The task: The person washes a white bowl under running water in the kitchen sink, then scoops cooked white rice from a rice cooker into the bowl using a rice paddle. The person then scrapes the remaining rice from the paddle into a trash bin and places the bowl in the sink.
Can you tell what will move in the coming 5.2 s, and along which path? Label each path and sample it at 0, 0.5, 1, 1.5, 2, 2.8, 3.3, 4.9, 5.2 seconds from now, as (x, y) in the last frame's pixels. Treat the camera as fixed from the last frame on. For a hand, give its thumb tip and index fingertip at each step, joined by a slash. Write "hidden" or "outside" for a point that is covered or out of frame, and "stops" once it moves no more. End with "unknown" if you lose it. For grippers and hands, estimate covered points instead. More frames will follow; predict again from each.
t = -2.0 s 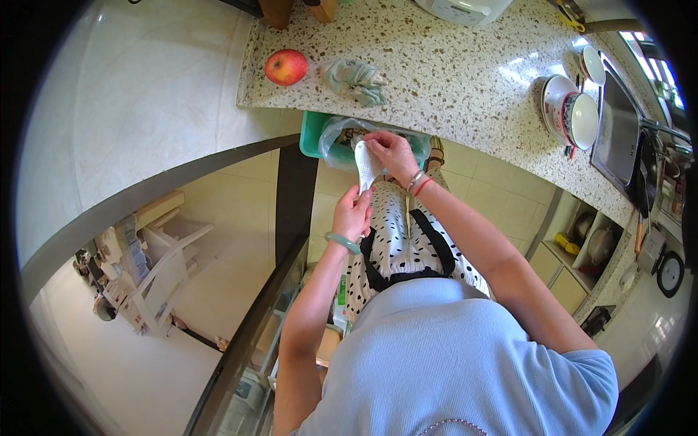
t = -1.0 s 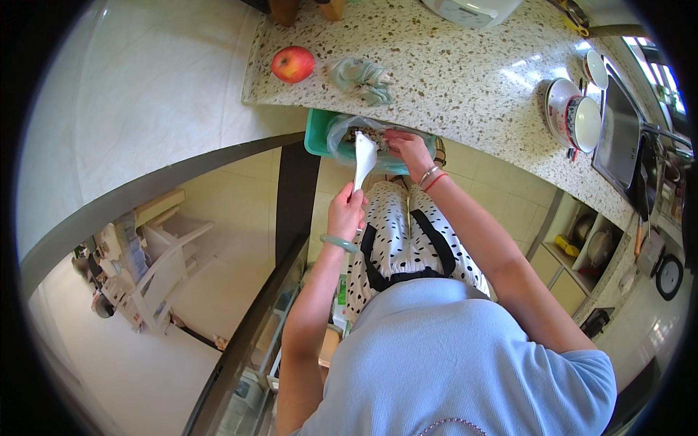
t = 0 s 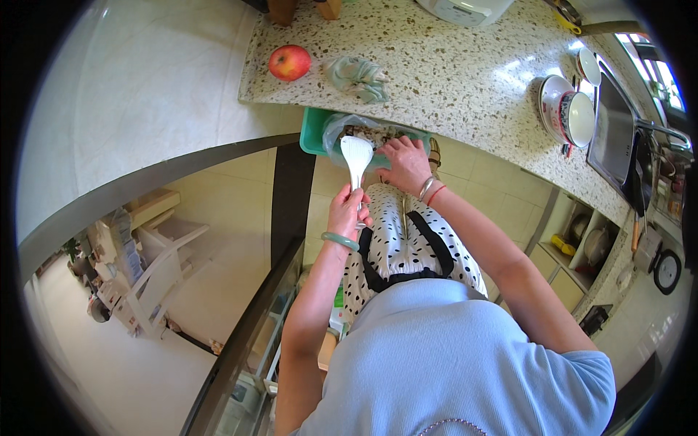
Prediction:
white rice paddle: (357, 167) (357, 167) (478, 152) (575, 191) (589, 153) (581, 127) hidden (581, 130) (581, 130)
small white bowl with red mark: (588, 68) (588, 68) (588, 68) (588, 68) (588, 68) (588, 68) (588, 68) (565, 115) (562, 115)
left hand: (361, 189)/(365, 179) (362, 189)/(368, 179) (474, 189)/(468, 168) (580, 215)/(576, 205) (599, 159)/(599, 162) (593, 139)/(584, 136) (578, 92)/(557, 86) (538, 102)/(529, 98) (549, 103)/(534, 99)
right hand: (381, 164)/(384, 157) (391, 145)/(392, 147) (525, 143)/(493, 136) (602, 196)/(594, 186) (614, 172)/(606, 163) (608, 143)/(599, 140) (604, 107)/(588, 102) (565, 113)/(557, 84) (560, 109)/(546, 91)

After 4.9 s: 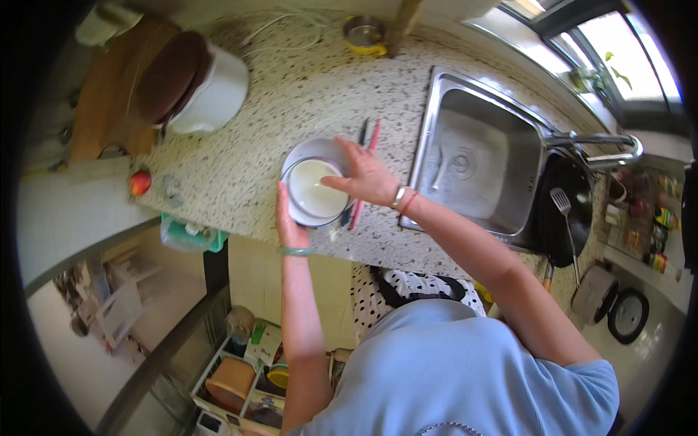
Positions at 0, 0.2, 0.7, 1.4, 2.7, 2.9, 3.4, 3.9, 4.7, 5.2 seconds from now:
small white bowl with red mark: (316, 189) (313, 190) (465, 165) (450, 150) (453, 138) stops
stack of patterned white bowls: (317, 178) (318, 179) (460, 152) (443, 143) (440, 133) (440, 133) (440, 133) hidden hidden hidden
bunch of pink and dark chopsticks: (364, 163) (364, 163) (364, 163) (364, 163) (402, 168) (469, 178) (462, 170) stops
gray-green cloth: (172, 190) (172, 190) (172, 190) (172, 190) (172, 190) (172, 190) (172, 190) (172, 190) (188, 166) (280, 107)
left hand: (274, 187)/(292, 175) (281, 186)/(291, 176) (446, 153)/(434, 139) (441, 140)/(429, 130) (404, 185)/(398, 177) (469, 190)/(462, 175) (450, 174)/(447, 165) (234, 177)/(223, 167) (197, 164)/(182, 157) (303, 118)/(286, 94)
right hand: (323, 184)/(336, 141) (316, 181)/(320, 155) (480, 147)/(472, 135) (457, 145)/(455, 138) (456, 170)/(445, 172) (471, 175)/(461, 176) (477, 165)/(480, 153) (331, 151)/(317, 143) (224, 162)/(229, 155) (317, 113)/(324, 97)

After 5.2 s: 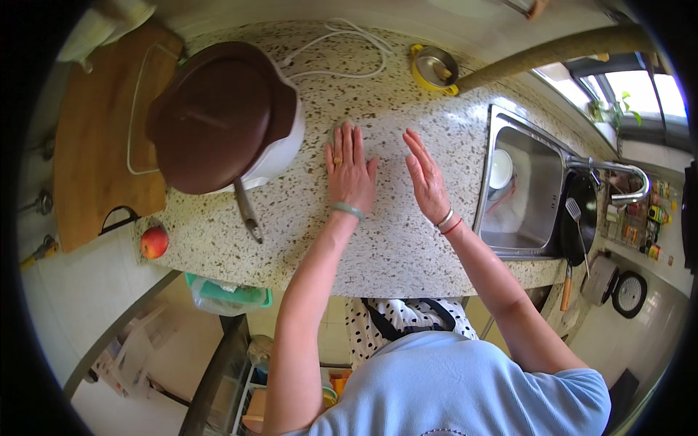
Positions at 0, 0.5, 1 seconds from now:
gray-green cloth: (346, 142) (409, 128) (392, 258)
left hand: (374, 156)/(354, 127) (427, 136)/(416, 107) (407, 260)/(396, 239)
right hand: (408, 159)/(407, 137) (467, 157)/(463, 139) (483, 208)/(475, 186)

